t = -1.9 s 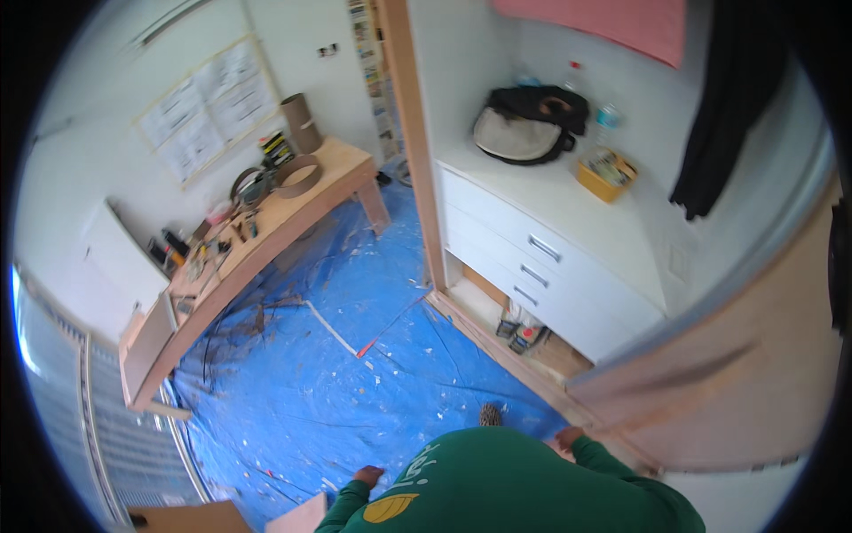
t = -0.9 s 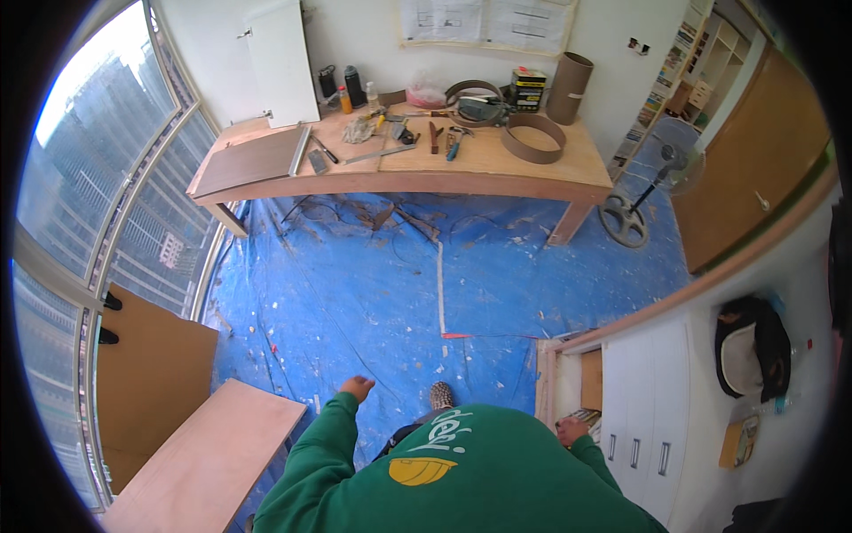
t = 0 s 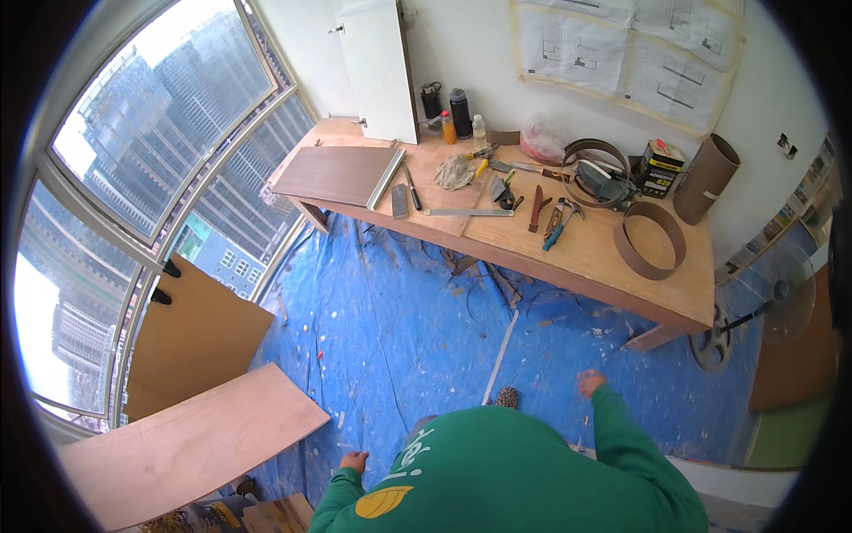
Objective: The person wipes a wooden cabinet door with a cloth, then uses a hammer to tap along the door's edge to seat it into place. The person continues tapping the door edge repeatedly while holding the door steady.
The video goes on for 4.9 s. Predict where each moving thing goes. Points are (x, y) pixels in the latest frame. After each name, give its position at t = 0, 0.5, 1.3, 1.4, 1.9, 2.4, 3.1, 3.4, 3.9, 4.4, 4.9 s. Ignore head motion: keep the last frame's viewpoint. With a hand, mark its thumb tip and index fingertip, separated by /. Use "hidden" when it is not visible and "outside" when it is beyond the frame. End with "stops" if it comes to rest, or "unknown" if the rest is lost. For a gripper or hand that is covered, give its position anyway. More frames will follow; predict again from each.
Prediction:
left hand: (370, 452)/(364, 457) (384, 435)/(378, 440) (354, 324)/(353, 332) (356, 348)/(356, 357) (378, 398)/(382, 409) (378, 391)/(380, 400) (386, 369)/(388, 379) (383, 366)/(384, 377) (373, 349)/(374, 360) stops
right hand: (576, 377)/(575, 383) (559, 391)/(565, 391) (491, 272)/(498, 279) (478, 256)/(488, 264) (459, 201)/(468, 202) (465, 195)/(475, 195) stops

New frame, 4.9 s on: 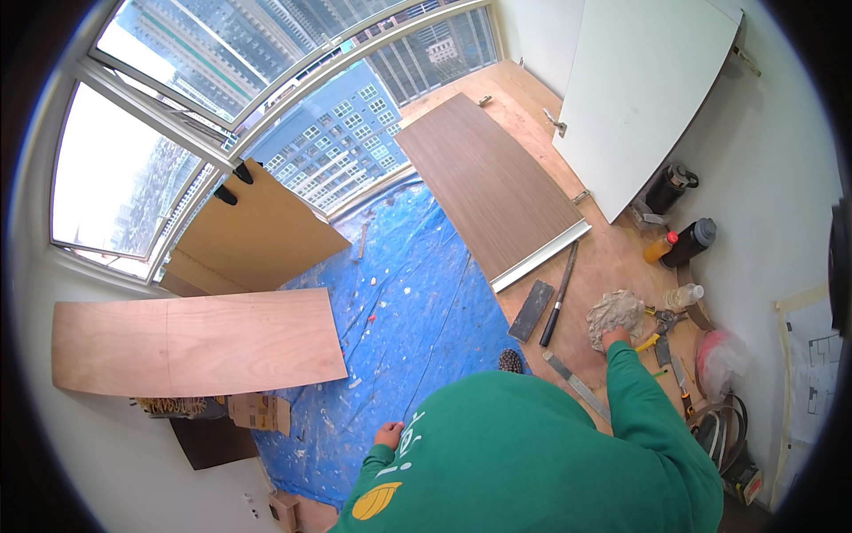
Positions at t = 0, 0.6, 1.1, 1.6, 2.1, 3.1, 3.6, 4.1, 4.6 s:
crumpled beige cloth: (615, 317) (618, 290) (603, 272) (520, 297) (483, 298) (450, 312) (434, 319) (422, 328) hidden
small clear plastic bottle: (683, 296) (683, 296) (683, 296) (683, 296) (683, 296) (677, 277) (505, 279) (474, 298) (476, 285)
left hand: (400, 423)/(398, 426) (403, 425)/(399, 426) (400, 403)/(399, 401) (491, 303)/(502, 290) (433, 282)/(466, 267) unknown
right hand: (606, 330)/(615, 330) (620, 292)/(623, 300) (617, 266)/(604, 262) (544, 278)/(515, 275) (570, 301)/(569, 304) (670, 267)/(687, 263) (514, 308)/(499, 251) (499, 314)/(482, 277) (498, 299)/(493, 264)

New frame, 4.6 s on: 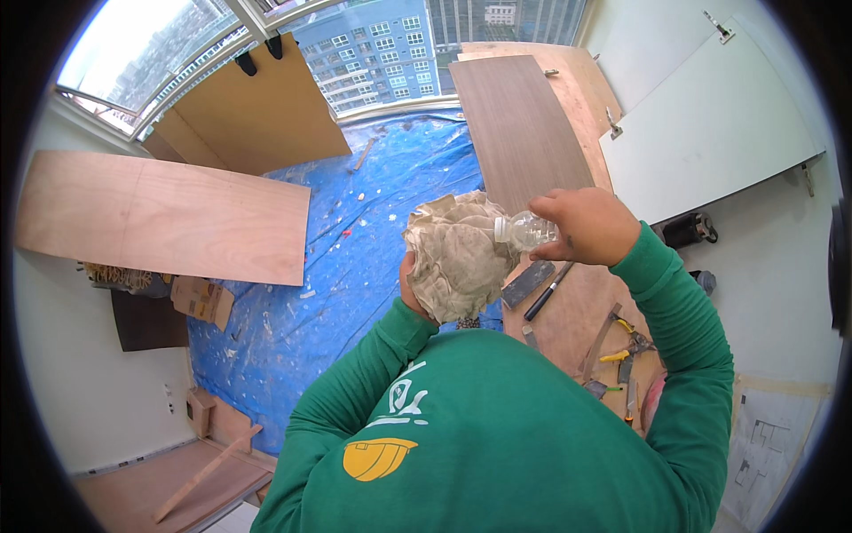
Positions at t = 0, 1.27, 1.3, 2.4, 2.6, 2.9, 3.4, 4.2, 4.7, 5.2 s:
crumpled beige cloth: hidden (462, 265) (461, 265) (412, 258) (401, 264) (401, 263) (412, 266) (398, 283) (388, 287) (464, 242)
small clear plastic bottle: (527, 232) (529, 253) (531, 253) (614, 268) (658, 302) (670, 316) stops
right hand: (541, 255)/(549, 219) (540, 277)/(541, 236) (540, 275)/(542, 235) (589, 269)/(602, 257) (641, 294)/(654, 297) (661, 307)/(673, 313) (664, 310)/(668, 327) (521, 254)/(522, 253) (520, 254)/(520, 254) (526, 207)/(531, 193)

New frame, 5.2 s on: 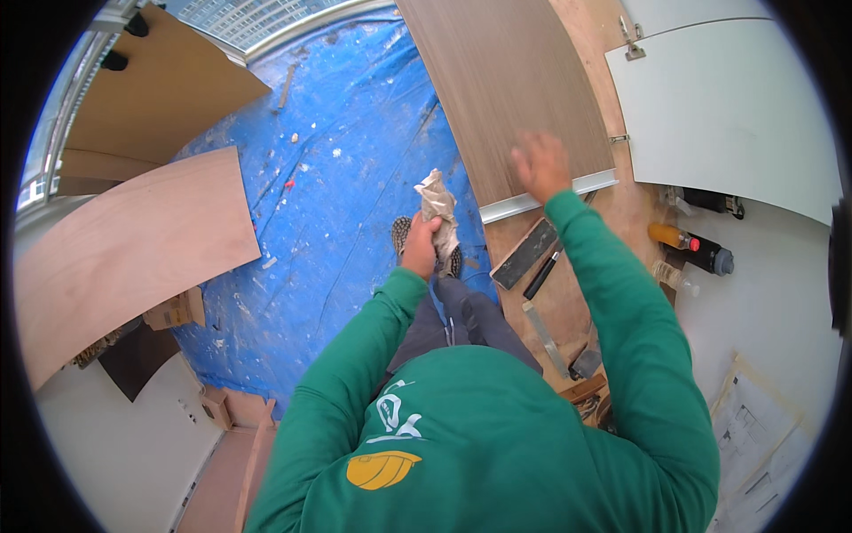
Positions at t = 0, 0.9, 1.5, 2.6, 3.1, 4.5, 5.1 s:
crumpled beige cloth: (438, 216) (479, 200) (445, 82) (449, 107) (441, 98) (429, 74) (432, 88)
left hand: (433, 217)/(439, 207) (492, 234)/(479, 190) (455, 97)/(429, 66) (461, 127)/(432, 98) (450, 109)/(433, 93) (439, 84)/(427, 74) (440, 102)/(426, 88)
right hand: (517, 156)/(522, 135) (516, 104)/(535, 82) unknown

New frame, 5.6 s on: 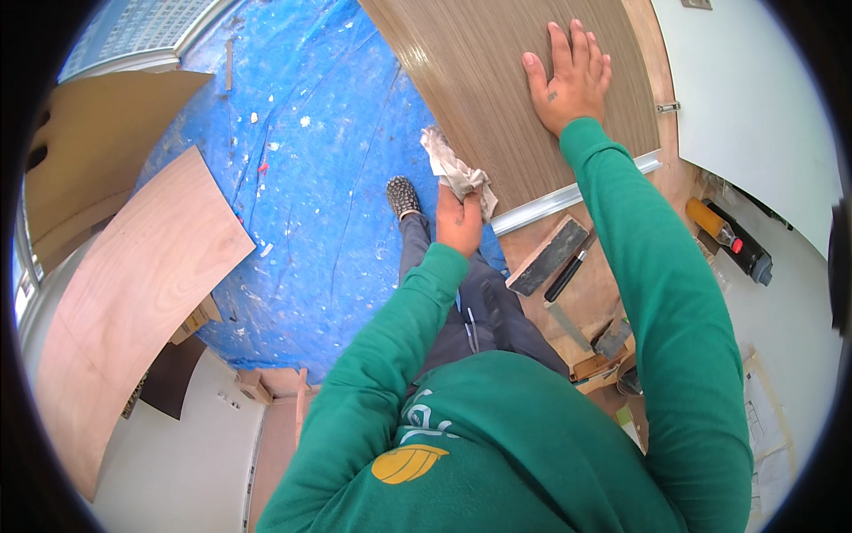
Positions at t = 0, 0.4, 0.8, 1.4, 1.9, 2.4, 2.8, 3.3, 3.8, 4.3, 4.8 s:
crumpled beige cloth: (458, 171) (434, 127) (443, 139) (386, 38) (473, 195) (457, 166) (470, 164) outside (402, 80) (357, 11) outside
left hand: (475, 188)/(464, 170) (448, 133)/(435, 118) (458, 148)/(446, 134) (387, 24)/(376, 23) (484, 205)/(477, 193) (473, 178)/(463, 163) (480, 185)/(448, 154) outside (415, 78)/(395, 66) (373, 9)/(355, 4) outside

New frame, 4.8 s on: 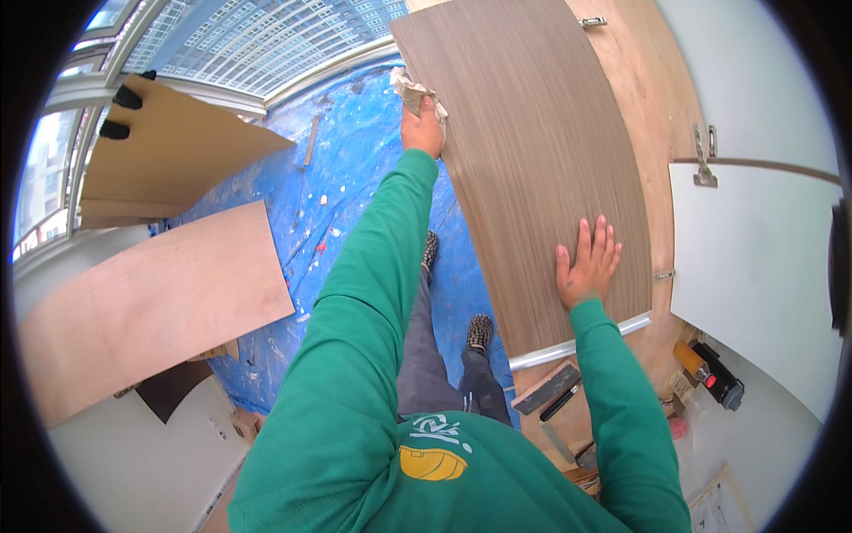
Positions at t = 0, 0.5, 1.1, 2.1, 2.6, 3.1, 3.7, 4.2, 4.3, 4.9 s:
crumpled beige cloth: (418, 97) (391, 26) (471, 195) (431, 126) (404, 58) (392, 37) (391, 18) (395, 26) (393, 21) (418, 60)
left hand: (427, 96)/(418, 90) (398, 24)/(395, 24) (476, 223)/(451, 178) (441, 122)/(435, 115) (410, 54)/(409, 52) (401, 37)/(403, 37) (398, 20)/(398, 21) (396, 21)/(395, 27) (395, 18)/(394, 25) (421, 96)/(407, 51)
right hand: (563, 249)/(586, 221) (569, 257)/(592, 229) (555, 132)/(576, 108) (518, 81)/(541, 58) unknown

